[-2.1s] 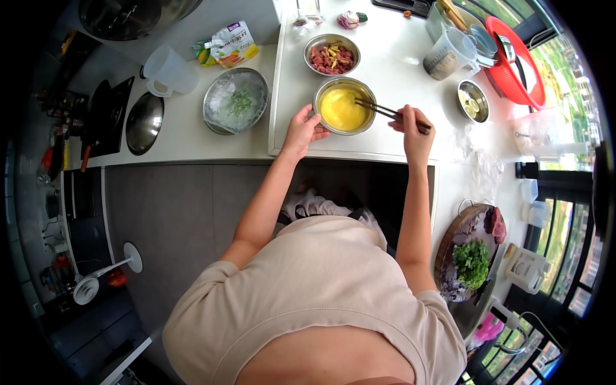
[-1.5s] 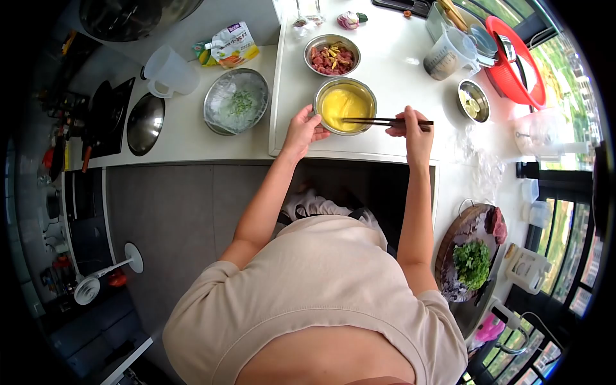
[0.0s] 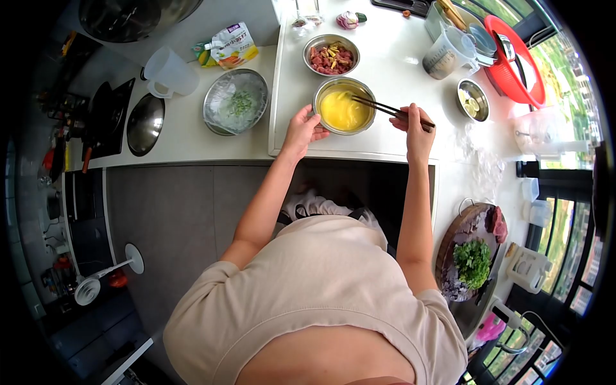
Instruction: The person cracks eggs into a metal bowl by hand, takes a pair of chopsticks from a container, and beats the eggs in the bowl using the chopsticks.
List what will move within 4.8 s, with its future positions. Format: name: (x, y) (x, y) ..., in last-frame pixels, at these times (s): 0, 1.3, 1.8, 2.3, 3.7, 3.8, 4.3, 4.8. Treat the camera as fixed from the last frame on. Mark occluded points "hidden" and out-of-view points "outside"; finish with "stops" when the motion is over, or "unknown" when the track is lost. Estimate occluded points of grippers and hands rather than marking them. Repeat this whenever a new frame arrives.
pair of dark chopsticks: (392, 111) (385, 122) (386, 121) (385, 118) (387, 119) (387, 117) (394, 114) (396, 111)

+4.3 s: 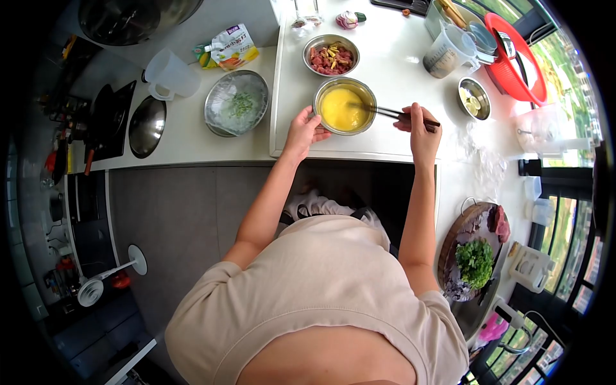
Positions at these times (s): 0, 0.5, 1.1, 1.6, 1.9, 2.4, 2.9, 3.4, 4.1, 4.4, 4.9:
pair of dark chopsticks: (395, 114) (396, 111) (388, 122) (384, 121) (388, 116) (390, 114) (390, 114) (390, 114) (386, 122) (389, 116) (389, 114)

